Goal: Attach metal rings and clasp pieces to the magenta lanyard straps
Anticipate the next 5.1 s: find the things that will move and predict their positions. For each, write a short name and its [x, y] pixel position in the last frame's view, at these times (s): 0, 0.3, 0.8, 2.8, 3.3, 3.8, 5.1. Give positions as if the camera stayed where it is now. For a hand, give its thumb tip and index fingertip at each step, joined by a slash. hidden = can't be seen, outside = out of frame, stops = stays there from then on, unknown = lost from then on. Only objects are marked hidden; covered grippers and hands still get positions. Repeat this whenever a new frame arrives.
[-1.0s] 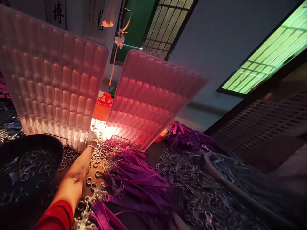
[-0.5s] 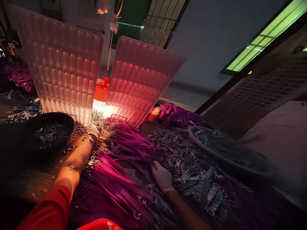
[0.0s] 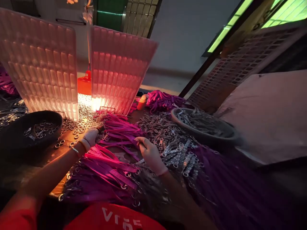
silver metal clasp piece: hidden hidden hidden hidden [148, 145] [151, 156] [129, 158]
left hand: [105, 125]/[106, 128] [130, 150]/[126, 154] [137, 166]/[132, 171] [120, 145]/[122, 149] [128, 142]/[126, 144] unknown
right hand: [140, 143]/[136, 140] [136, 150]/[132, 147] [136, 168]/[140, 170] [122, 159]/[118, 161] [152, 146]/[148, 146] [153, 159]/[149, 156] [129, 164]/[129, 156]

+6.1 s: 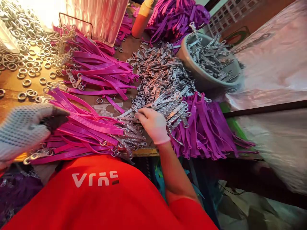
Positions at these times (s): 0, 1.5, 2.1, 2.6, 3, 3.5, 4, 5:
magenta lanyard strap: [92, 93] [92, 93] [92, 93] [92, 93] [92, 96] [93, 101] [93, 105] [90, 104]
silver metal clasp piece: hidden [113, 134] [106, 127] [118, 119] [138, 106] [110, 113] [106, 116] [107, 119]
right hand: [135, 114]/[136, 114] [116, 135]/[111, 132] [108, 127]/[108, 125] [114, 120]/[117, 127] [141, 109]/[136, 105] [113, 115]/[108, 109] [106, 120]/[103, 114] [104, 126]/[104, 114]

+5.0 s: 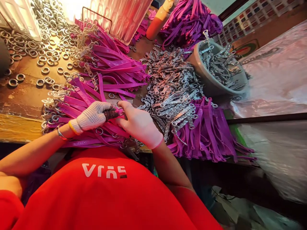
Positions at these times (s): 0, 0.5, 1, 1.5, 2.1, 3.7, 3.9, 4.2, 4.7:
magenta lanyard strap: [103, 96] [102, 94] [105, 108] hidden hidden hidden hidden hidden hidden
silver metal clasp piece: [120, 111] [133, 112] [142, 112] hidden hidden hidden hidden hidden hidden
silver metal clasp piece: hidden hidden hidden [155, 116] [105, 133] [136, 106] [136, 104] [129, 101] [124, 105]
left hand: [119, 113]/[114, 119] [108, 113]/[108, 117] [58, 92]/[72, 94] [93, 140]/[102, 135] [105, 141]/[104, 144] unknown
right hand: [118, 116]/[118, 106] [114, 118]/[122, 116] [153, 118]/[154, 117] [157, 118]/[156, 116] [109, 141]/[105, 132] [137, 105]/[135, 101] [138, 103]/[137, 98] [129, 100]/[129, 96] [127, 104]/[125, 99]

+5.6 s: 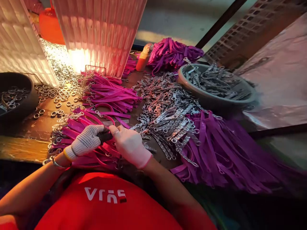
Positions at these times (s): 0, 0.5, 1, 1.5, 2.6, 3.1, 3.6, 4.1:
silver metal clasp piece: [112, 130] [118, 130] [127, 128] [136, 126] hidden hidden hidden hidden
silver metal clasp piece: hidden hidden hidden hidden [141, 136] [113, 133] [143, 121] [122, 121]
left hand: [111, 137]/[108, 140] [118, 134]/[116, 139] [106, 132]/[109, 135] unknown
right hand: [114, 133]/[110, 128] [119, 134]/[118, 127] [120, 135]/[125, 133] [155, 123]/[150, 120] [135, 120]/[133, 117] [112, 134]/[114, 140] [145, 120]/[139, 120] [125, 122]/[120, 119]

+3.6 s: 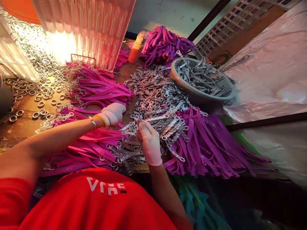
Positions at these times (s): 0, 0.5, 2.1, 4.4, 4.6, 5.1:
silver metal clasp piece: [138, 123] [116, 125] [128, 126] hidden hidden hidden
silver metal clasp piece: hidden hidden hidden [135, 124] [134, 124] [104, 125]
right hand: [140, 123]/[134, 122] [120, 126]/[114, 122] [129, 131]/[133, 133] [137, 125]/[133, 123] [135, 127]/[133, 122] [109, 131]/[105, 126]

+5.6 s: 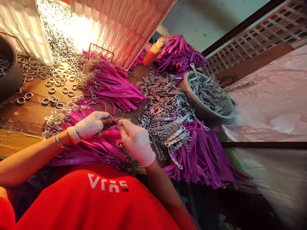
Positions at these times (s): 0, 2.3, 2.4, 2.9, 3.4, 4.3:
silver metal clasp piece: hidden [158, 118] [158, 118] [117, 156] [120, 146] [130, 119]
left hand: [116, 121]/[110, 128] [90, 160]/[101, 158] [97, 162]/[104, 159] [106, 160]/[111, 159] [121, 155]/[117, 152] [116, 111]/[118, 112]
right hand: [120, 126]/[117, 124] [158, 121]/[156, 120] [158, 121]/[155, 121] [121, 157]/[115, 150] [124, 147]/[122, 136] [133, 122]/[129, 116]

